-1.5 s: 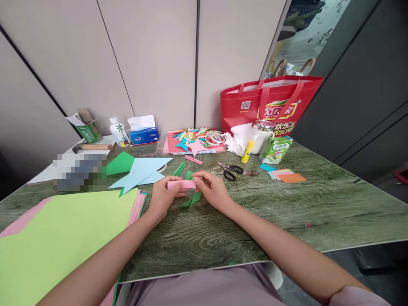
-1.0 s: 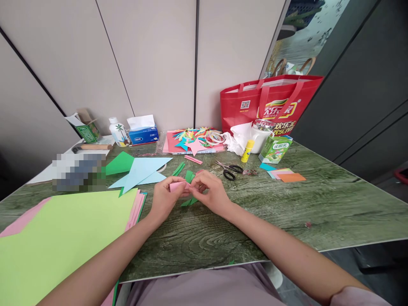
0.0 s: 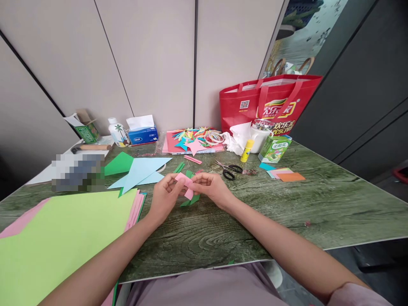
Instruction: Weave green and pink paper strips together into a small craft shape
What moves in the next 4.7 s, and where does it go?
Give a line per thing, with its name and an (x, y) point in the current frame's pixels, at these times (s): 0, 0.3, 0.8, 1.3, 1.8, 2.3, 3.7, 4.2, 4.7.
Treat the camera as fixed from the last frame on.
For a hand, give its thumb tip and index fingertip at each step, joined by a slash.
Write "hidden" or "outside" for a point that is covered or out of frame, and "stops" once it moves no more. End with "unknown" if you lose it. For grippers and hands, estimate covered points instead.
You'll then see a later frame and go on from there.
left hand: (187, 180)/(186, 178) (194, 188)/(192, 188) (192, 187)/(190, 187) (192, 187)/(191, 188) (193, 187)/(191, 190) (191, 185)/(190, 188) (183, 188)/(193, 187) (189, 183)/(188, 185) (188, 180)/(187, 184)

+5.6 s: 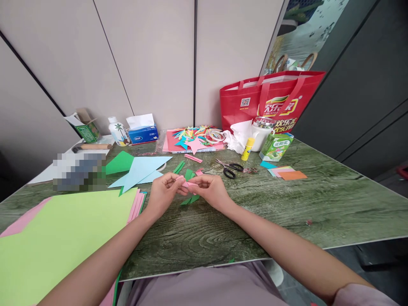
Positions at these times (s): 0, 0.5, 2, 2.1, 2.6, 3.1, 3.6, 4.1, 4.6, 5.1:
pink paper strip: (188, 184) (188, 184) (186, 183) (185, 184) (185, 184) (188, 184) (185, 182) (186, 179) (192, 175) (190, 182)
left hand: (188, 178)/(185, 183) (188, 178)/(185, 183) (192, 187)/(190, 184) (192, 186)/(190, 188) (192, 186)/(189, 190) (190, 181)/(189, 188) (189, 181)/(186, 181) (190, 183)/(188, 183) (187, 181)/(185, 176) (192, 186)/(192, 191)
right hand: (187, 188)/(187, 185) (188, 188)/(188, 186) (187, 191)/(191, 183) (187, 191)/(191, 183) (187, 192)/(191, 186) (190, 186)/(193, 183) (188, 188)/(190, 186) (189, 188)/(190, 181) (194, 177)/(195, 179) (191, 183)/(192, 180)

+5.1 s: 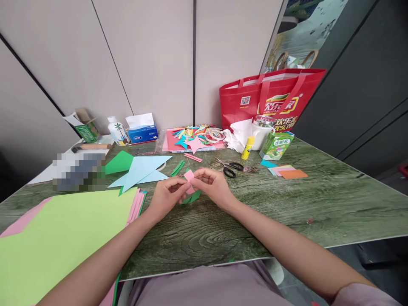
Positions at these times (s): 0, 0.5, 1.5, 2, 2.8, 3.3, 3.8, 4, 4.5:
pink paper strip: (190, 181) (193, 185) (192, 187) (192, 188) (191, 189) (191, 188) (191, 189) stops
left hand: (192, 186)/(192, 190) (189, 181)/(186, 179) (190, 185)/(189, 184) stops

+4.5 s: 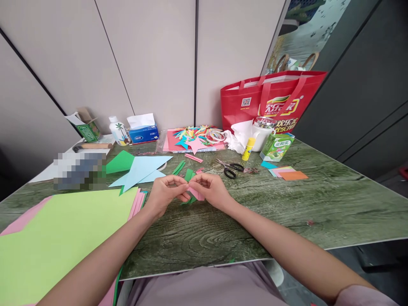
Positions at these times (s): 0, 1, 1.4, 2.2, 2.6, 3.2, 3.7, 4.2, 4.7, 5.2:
pink paper strip: (194, 191) (194, 188) (189, 176) (192, 184) (195, 190) (192, 186) (191, 187) (192, 187) (192, 186) (193, 189)
left hand: (192, 185)/(189, 186) (194, 185)/(191, 192) (187, 178)/(187, 182) (195, 187)/(193, 190) (194, 184)/(192, 184) (188, 178)/(189, 183) (189, 179)/(191, 183) (192, 185)/(191, 183) stops
right hand: (190, 184)/(190, 186) (191, 181)/(190, 184) (192, 184)/(193, 173) (194, 179)/(193, 174) (192, 185)/(192, 180) (192, 184)/(191, 186) stops

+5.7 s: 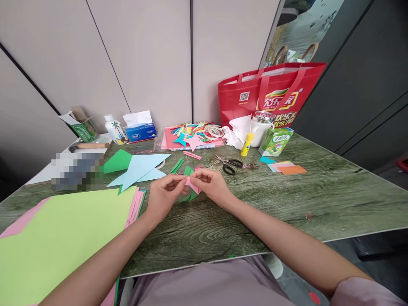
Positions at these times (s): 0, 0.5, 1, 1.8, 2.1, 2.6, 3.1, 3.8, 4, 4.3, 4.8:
left hand: (188, 181)/(188, 178) (189, 180)/(189, 186) (191, 184)/(191, 187) (190, 184)/(190, 189) (190, 184)/(189, 188) (190, 184)/(191, 186) (191, 184)/(190, 187) (192, 185)/(188, 189) (192, 186)/(189, 190) (193, 185)/(191, 190) (194, 186)/(193, 190)

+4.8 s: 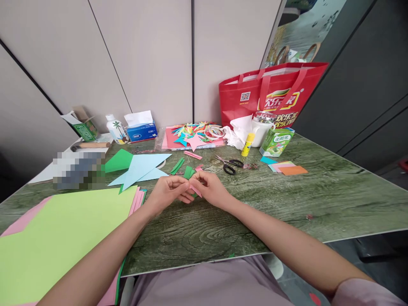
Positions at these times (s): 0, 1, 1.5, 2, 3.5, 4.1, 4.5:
pink paper strip: (194, 189) (189, 180) (189, 179) (197, 171) hidden hidden hidden
green paper strip: (192, 196) (192, 196) (192, 196) (194, 195) (187, 188) (186, 188) (186, 184)
left hand: (194, 186)/(193, 190) (186, 177)/(186, 179) (185, 177)/(185, 177) (194, 191)/(189, 186) (191, 184)/(191, 190) (190, 184)/(188, 190) (189, 181)/(187, 186)
right hand: (190, 181)/(192, 187) (188, 185)/(189, 178) (189, 182)/(191, 179) (196, 173)/(196, 171) (191, 182)/(189, 177) (192, 184)/(186, 180) (190, 179)/(185, 180)

